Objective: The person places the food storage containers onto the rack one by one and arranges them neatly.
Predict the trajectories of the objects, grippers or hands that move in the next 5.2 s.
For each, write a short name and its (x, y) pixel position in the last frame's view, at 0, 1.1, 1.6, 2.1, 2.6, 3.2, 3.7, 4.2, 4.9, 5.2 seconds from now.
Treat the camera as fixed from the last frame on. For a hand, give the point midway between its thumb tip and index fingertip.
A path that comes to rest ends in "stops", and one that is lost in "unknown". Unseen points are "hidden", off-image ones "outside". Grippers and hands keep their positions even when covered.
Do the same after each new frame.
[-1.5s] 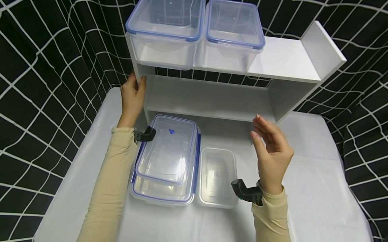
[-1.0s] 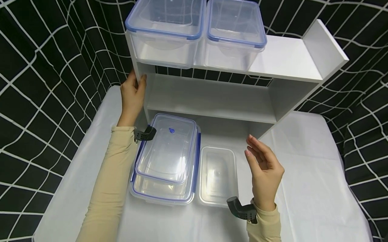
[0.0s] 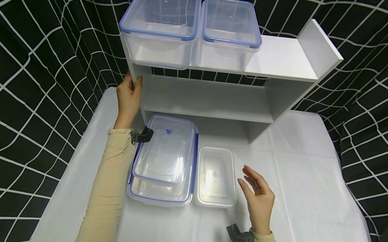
right hand: (246, 168) (234, 178) (234, 178) (234, 177) (235, 177) (234, 178) (234, 178) (234, 178) (233, 178) (231, 182)

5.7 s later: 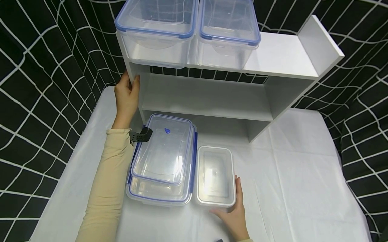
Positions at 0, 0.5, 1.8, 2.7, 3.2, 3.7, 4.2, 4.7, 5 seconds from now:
clear container with white lid: (216, 176) (216, 176) (216, 174) (214, 173) (215, 170) (218, 169) stops
right hand: (230, 187) (229, 185) (230, 183) (231, 182) (228, 178) (232, 178) (233, 179) (235, 180) (236, 180)

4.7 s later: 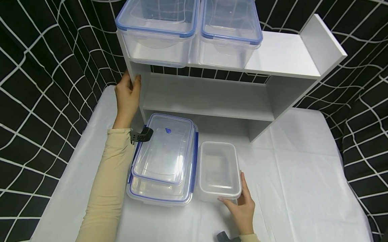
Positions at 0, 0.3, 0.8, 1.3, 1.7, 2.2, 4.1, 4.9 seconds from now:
clear container with white lid: (219, 170) (221, 169) (226, 167) (235, 163) (244, 159) (259, 153) (309, 87) (308, 61)
right hand: (236, 180) (237, 180) (243, 179) (253, 178) (261, 176) (274, 173) (313, 121) (326, 88)

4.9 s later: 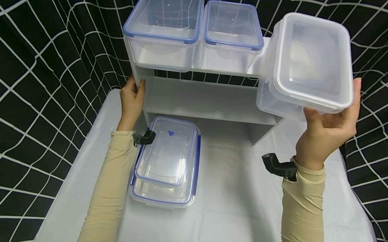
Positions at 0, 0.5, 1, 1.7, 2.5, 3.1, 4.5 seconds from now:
clear container with white lid: (307, 66) (305, 53) (303, 47) (300, 41) stops
right hand: (326, 93) (324, 70) (318, 74) (310, 78) (308, 75) (299, 90) (225, 149)

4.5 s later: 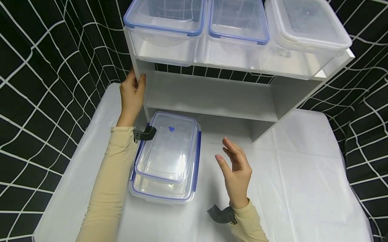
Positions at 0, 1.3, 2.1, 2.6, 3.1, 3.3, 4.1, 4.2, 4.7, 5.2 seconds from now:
smaller shallow clear container with blue seal and vent: (167, 148) (167, 148) (172, 145) (182, 147) (182, 147) (181, 147) (187, 150) (189, 152) (192, 155) (186, 155)
right hand: (227, 146) (193, 169) (201, 160) (212, 161) (207, 159) (205, 158) (210, 164) (212, 166) (215, 170) (210, 170)

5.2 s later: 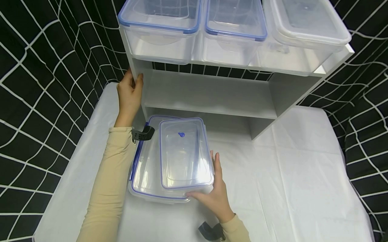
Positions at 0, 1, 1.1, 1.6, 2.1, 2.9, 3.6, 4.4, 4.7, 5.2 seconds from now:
smaller shallow clear container with blue seal and vent: (186, 154) (184, 150) (185, 150) (193, 148) (208, 134) (210, 106) (205, 95) (199, 90) (194, 88) (192, 87)
right hand: (210, 169) (209, 165) (210, 165) (216, 164) (229, 156) (229, 128) (226, 114) (218, 109) (214, 105) (213, 105)

